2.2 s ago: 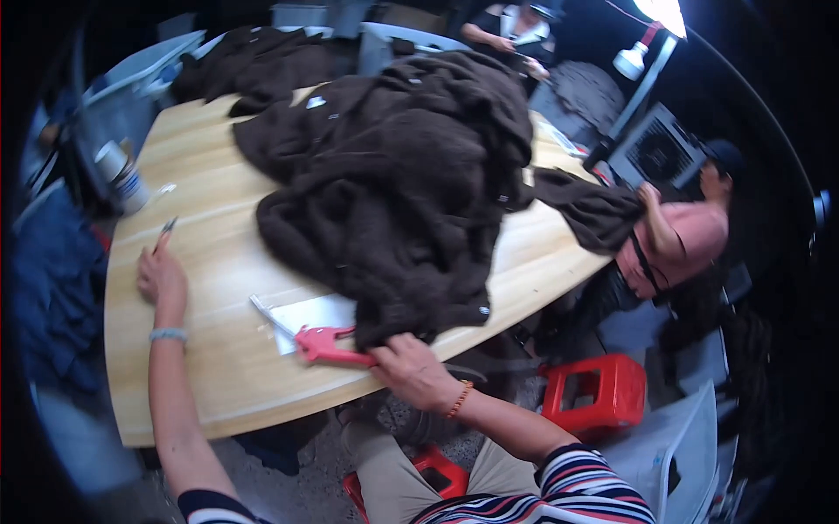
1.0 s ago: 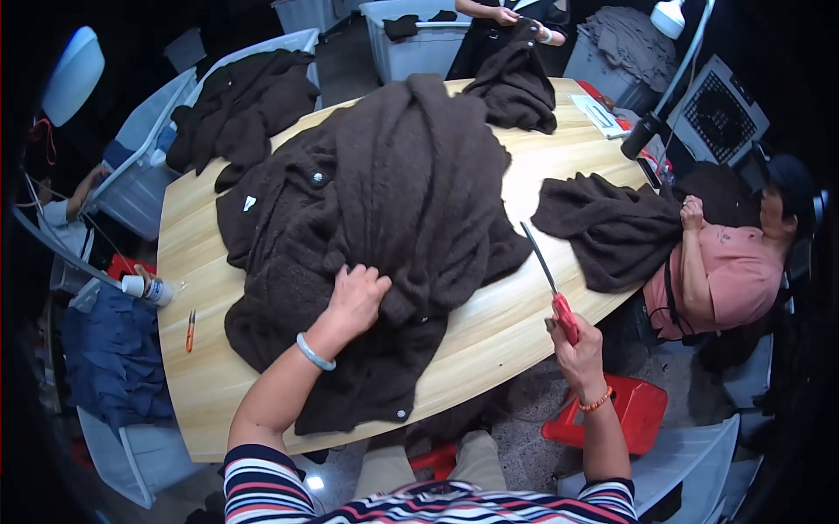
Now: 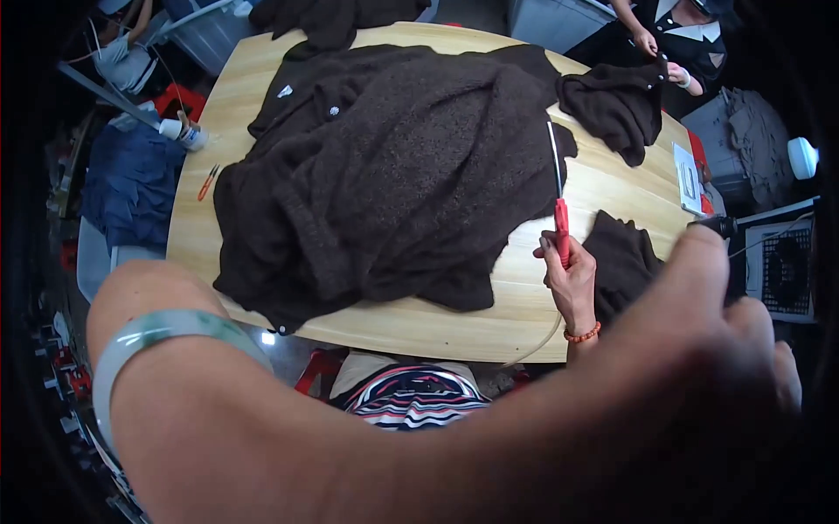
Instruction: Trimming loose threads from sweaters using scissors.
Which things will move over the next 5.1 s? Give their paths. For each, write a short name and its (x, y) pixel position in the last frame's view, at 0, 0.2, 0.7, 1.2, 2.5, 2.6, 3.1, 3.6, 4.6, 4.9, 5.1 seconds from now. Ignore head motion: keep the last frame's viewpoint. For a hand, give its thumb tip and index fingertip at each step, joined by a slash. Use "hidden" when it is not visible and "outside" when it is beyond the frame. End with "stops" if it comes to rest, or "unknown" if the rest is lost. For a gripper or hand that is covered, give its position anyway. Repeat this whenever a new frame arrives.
red air blow gun with metal nozzle: (561, 220) (556, 225) (545, 229) (566, 247) (571, 254) (564, 253) (564, 252) (553, 251) (563, 260) (561, 263) (557, 248)
left hand: (627, 405)/(639, 338) (605, 409)/(619, 335) (617, 447)/(644, 374) (674, 449)/(695, 398) (704, 428)/(725, 393) (703, 431)/(724, 396) (687, 400)/(708, 363) (689, 421)/(714, 391) (652, 417)/(673, 389) (640, 390)/(665, 358) (450, 278)/(474, 215)
right hand: (546, 242)/(545, 242) (545, 249)/(543, 245) (534, 254)/(535, 247) (553, 268)/(556, 263) (561, 274)/(563, 273) (555, 273)/(559, 272) (554, 272)/(556, 271) (545, 271)/(549, 270) (552, 278)/(554, 276) (556, 282)/(557, 279) (547, 267)/(551, 266)

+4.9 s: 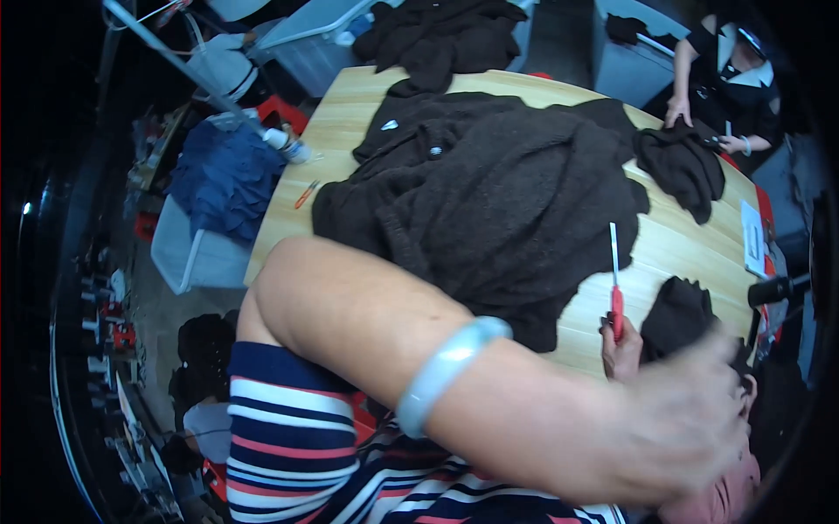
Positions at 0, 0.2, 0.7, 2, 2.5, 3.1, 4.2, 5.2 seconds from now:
red air blow gun with metal nozzle: (616, 305) (614, 291) (569, 168) (633, 215) (557, 78) (562, 167) (484, 233) (509, 272)
dark brown buttoned sweater: (498, 210) (498, 210) (490, 198) (478, 189) (481, 149) (482, 133) (477, 148) (514, 151)
left hand: (661, 413)/(686, 382) (511, 303)/(536, 248) (413, 261)/(420, 242) (389, 336)/(406, 310) (378, 160)/(389, 153) (371, 144)/(381, 138) (398, 170)/(404, 168) (435, 186)/(444, 189)
right hand: (610, 323)/(611, 321) (602, 308)/(606, 307) (553, 196)/(568, 201) (626, 245)/(624, 230) (551, 105)/(572, 104) (565, 194)/(574, 188) (485, 253)/(496, 241) (508, 288)/(521, 280)

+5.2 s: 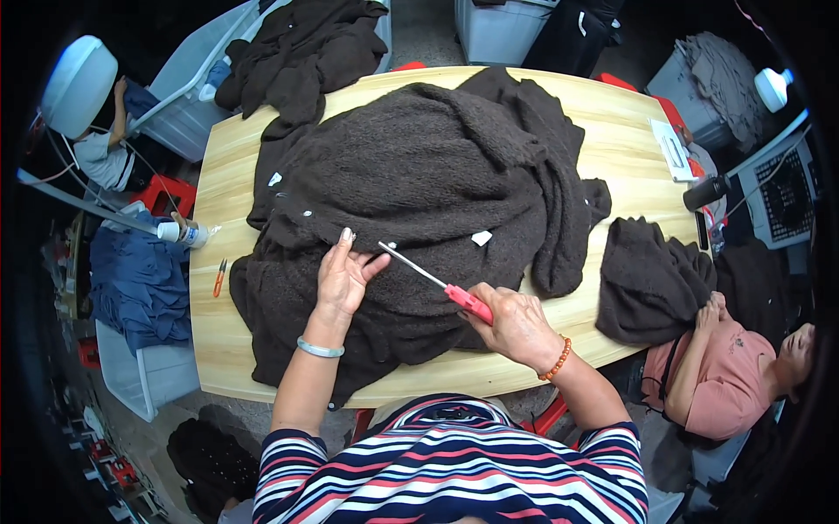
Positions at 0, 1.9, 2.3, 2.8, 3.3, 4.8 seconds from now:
red air blow gun with metal nozzle: (461, 299) (567, 282) (550, 295) (538, 358) (534, 341) (523, 367)
dark brown buttoned sweater: (426, 170) (453, 211) (480, 211) (475, 213) (483, 214) (474, 222)
left hand: (352, 233)/(362, 233) (463, 351)/(472, 334) (437, 290)/(422, 277) (431, 285)/(424, 275) (422, 265)/(427, 267) (428, 308)/(437, 307)
right hand: (466, 316)/(476, 302) (565, 296)/(564, 280) (547, 307)/(549, 289) (544, 373)/(543, 355) (539, 354)/(535, 332) (529, 382)/(527, 362)

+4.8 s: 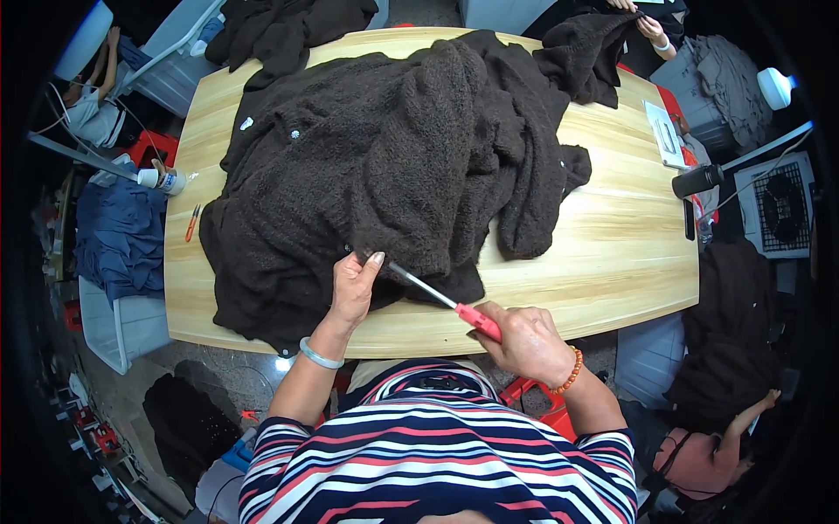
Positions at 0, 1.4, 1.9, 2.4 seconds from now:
red air blow gun with metal nozzle: (473, 318) (543, 195) (526, 320) (508, 321)
dark brown buttoned sweater: (433, 164) (495, 167) (488, 170) (488, 176)
left hand: (380, 249)/(388, 249) (458, 240)/(461, 226) (460, 243)/(452, 247) (450, 242)/(455, 243)
right hand: (479, 336)/(478, 314) (536, 206)/(544, 203) (518, 333)/(531, 326) (511, 335)/(523, 328)

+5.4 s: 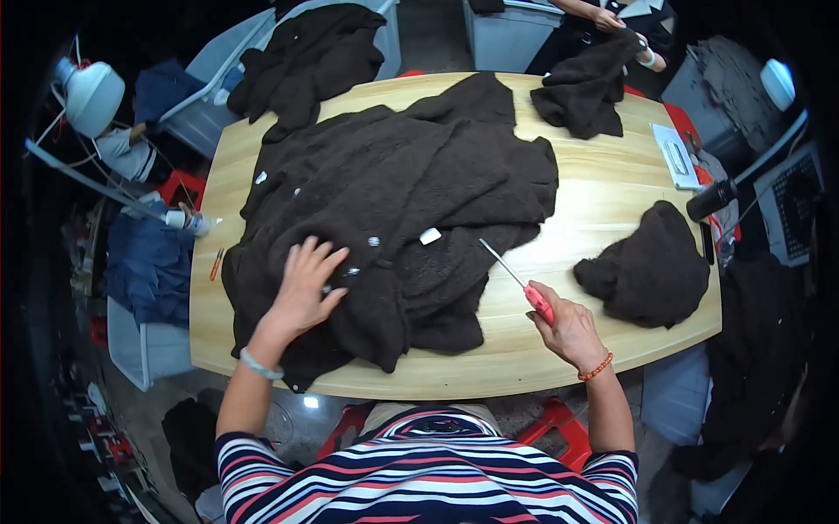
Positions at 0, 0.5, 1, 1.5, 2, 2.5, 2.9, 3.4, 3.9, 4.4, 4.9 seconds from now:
red air blow gun with metal nozzle: (536, 300) (443, 306) (440, 285) (421, 266) (420, 254) (393, 296) (406, 316) (411, 323) (485, 64) (478, 211) (557, 149)
dark brown buttoned sweater: (400, 210) (382, 196) (368, 188) (372, 181) (385, 172) (379, 185) (373, 191) (359, 192) (368, 149) (374, 174) (351, 138)
left hand: (324, 286)/(334, 252) (378, 251)/(386, 229) (372, 221)/(363, 200) (351, 211)/(353, 207) (374, 191)/(373, 192) (371, 200)/(376, 193) (337, 267)/(329, 239) (277, 217)/(285, 207) (232, 149)/(241, 143) (290, 178)/(280, 162) (178, 155)/(171, 118)
right hand: (535, 316)/(538, 284) (454, 322)/(450, 290) (444, 304)/(443, 272) (424, 283)/(431, 257) (426, 271)/(433, 249) (399, 310)/(412, 299) (410, 329)/(416, 307) (402, 334)/(420, 308) (479, 95)/(487, 69) (462, 230)/(479, 203) (536, 165)/(545, 163)

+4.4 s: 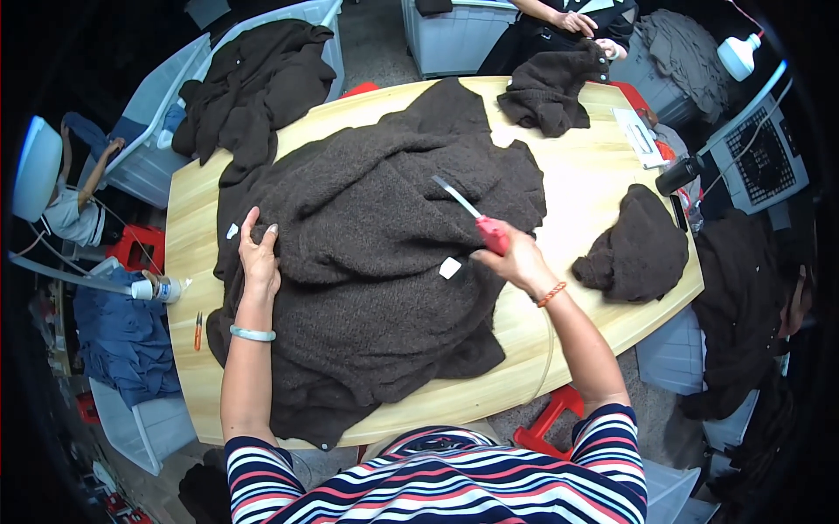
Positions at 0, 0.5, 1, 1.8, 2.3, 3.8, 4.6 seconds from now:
red air blow gun with metal nozzle: (490, 232) (567, 164) (449, 34) (510, 341) (493, 150) (510, 344) (482, 356)
dark brown buttoned sweater: (380, 210) (385, 184) (349, 246) (385, 243) (363, 245) (397, 244) (396, 242)
left hand: (277, 224)/(259, 206) (154, 233)/(132, 178) (114, 321)/(107, 306) (369, 320)/(376, 310) (265, 334)/(265, 294) (418, 288)/(415, 272) (404, 285)/(406, 279)
right hand: (478, 254)/(488, 223) (549, 182)/(555, 178) (463, 56)/(474, 51) (510, 352)/(514, 342) (519, 166)/(512, 155) (527, 355)/(527, 345) (505, 365)/(506, 358)

